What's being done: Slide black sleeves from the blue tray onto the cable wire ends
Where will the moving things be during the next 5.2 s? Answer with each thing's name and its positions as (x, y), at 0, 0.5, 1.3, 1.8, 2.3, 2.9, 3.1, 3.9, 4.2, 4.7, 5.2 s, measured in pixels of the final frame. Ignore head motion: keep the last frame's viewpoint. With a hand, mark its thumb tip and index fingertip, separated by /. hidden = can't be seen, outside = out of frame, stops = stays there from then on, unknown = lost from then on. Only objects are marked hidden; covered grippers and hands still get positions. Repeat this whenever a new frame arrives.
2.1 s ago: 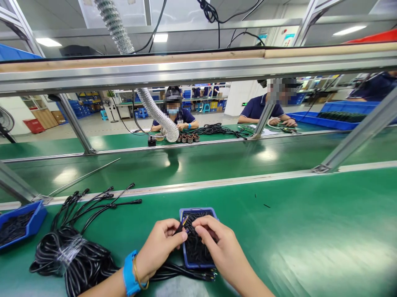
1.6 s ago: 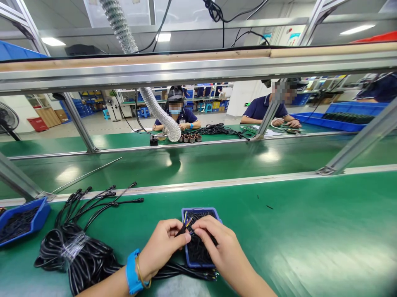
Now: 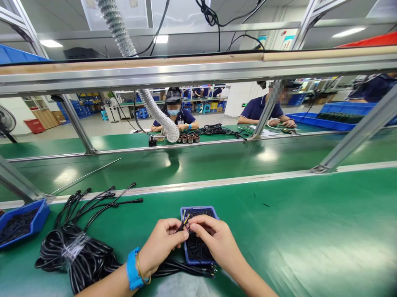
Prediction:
bunch of black cables with wire ends: (181, 228) (180, 228) (168, 230) (173, 227) (178, 221) (174, 224) (175, 224) (178, 226) stops
small black sleeve: (187, 224) (188, 226) (184, 238) (188, 237) hidden hidden hidden hidden hidden hidden hidden
left hand: (191, 233)/(185, 239) (190, 233)/(186, 237) (184, 240)/(173, 233) (189, 238)/(176, 234) (186, 220)/(188, 226) (185, 228)/(183, 231) (184, 229)/(183, 231) (189, 232)/(185, 235) (190, 231)/(186, 234) stops
right hand: (191, 224)/(188, 226) (192, 225)/(189, 231) (185, 243)/(180, 229) (183, 241)/(182, 235) (201, 225)/(195, 217) (200, 224)/(196, 226) (199, 221)/(195, 224) (202, 221)/(196, 225) (197, 221)/(193, 227) stops

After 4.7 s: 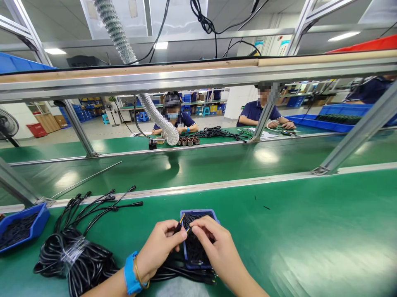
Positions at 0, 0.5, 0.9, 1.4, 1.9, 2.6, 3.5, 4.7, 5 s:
bunch of black cables with wire ends: (178, 229) (178, 229) (178, 229) (180, 233) (180, 232) (177, 226) (183, 243) (176, 232) (173, 232)
small black sleeve: hidden hidden hidden hidden hidden hidden (200, 224) (193, 228) (190, 231)
left hand: (192, 232)/(186, 239) (191, 233)/(185, 240) (192, 235)/(187, 238) (193, 239)/(188, 244) (192, 237)/(189, 239) (186, 231)/(188, 231) (195, 249)/(196, 250) (190, 232)/(187, 242) (190, 232)/(189, 237)
right hand: (193, 226)/(189, 231) (195, 226)/(190, 231) (194, 229)/(188, 234) (195, 226)/(191, 226) (194, 228)/(188, 229) (200, 228)/(195, 222) (203, 223)/(199, 226) (199, 225)/(196, 233) (196, 228)/(192, 234)

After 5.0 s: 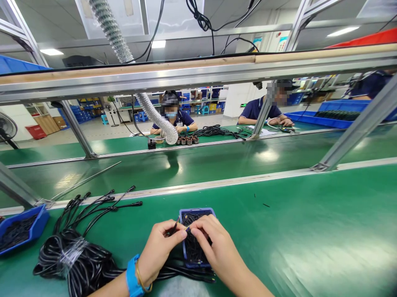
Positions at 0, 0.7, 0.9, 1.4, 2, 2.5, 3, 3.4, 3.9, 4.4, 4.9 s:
small black sleeve: (189, 230) (190, 229) (194, 221) (192, 227) (189, 238) hidden hidden hidden hidden hidden hidden
small black sleeve: hidden hidden hidden hidden hidden hidden (195, 227) (202, 218) (195, 229) (196, 232) (196, 232)
left hand: (189, 232)/(188, 236) (190, 234)/(188, 238) (191, 234)/(188, 238) (191, 236)/(188, 242) (190, 242)/(184, 238) (178, 219)/(182, 217) (188, 229)/(191, 231) (189, 231)/(185, 234) (191, 234)/(188, 240) stops
right hand: (195, 227)/(191, 233) (194, 226)/(189, 229) (201, 223)/(189, 217) (198, 226)/(192, 225) (195, 237)/(192, 241) (203, 232)/(198, 222) (201, 228)/(199, 232) (209, 214)/(203, 217) (204, 228)/(196, 230) (204, 230)/(198, 236) (204, 231)/(197, 238)

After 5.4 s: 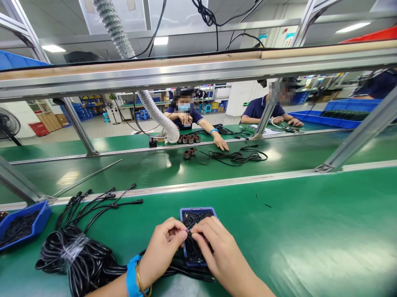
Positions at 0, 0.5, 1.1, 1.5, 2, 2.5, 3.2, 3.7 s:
small blue tray of black sleeves: (199, 238) (199, 238) (199, 238) (199, 238) (199, 238) (199, 238) (202, 237) (213, 217)
bunch of black cables with wire ends: (177, 235) (177, 237) (177, 236) (178, 239) (178, 239) (177, 237) (174, 238) (170, 256)
left hand: (189, 232)/(188, 237) (191, 235)/(188, 240) (191, 235)/(188, 240) (193, 239)/(188, 244) (193, 240)/(188, 244) (187, 239)/(186, 237) (171, 272)/(171, 221) (164, 277)/(169, 259)
right hand: (197, 234)/(193, 240) (198, 227)/(194, 230) (197, 224)/(196, 228) (194, 229)/(191, 228) (194, 231)/(190, 233) (192, 233)/(187, 236) (213, 207)/(212, 200) (231, 201)/(227, 198)

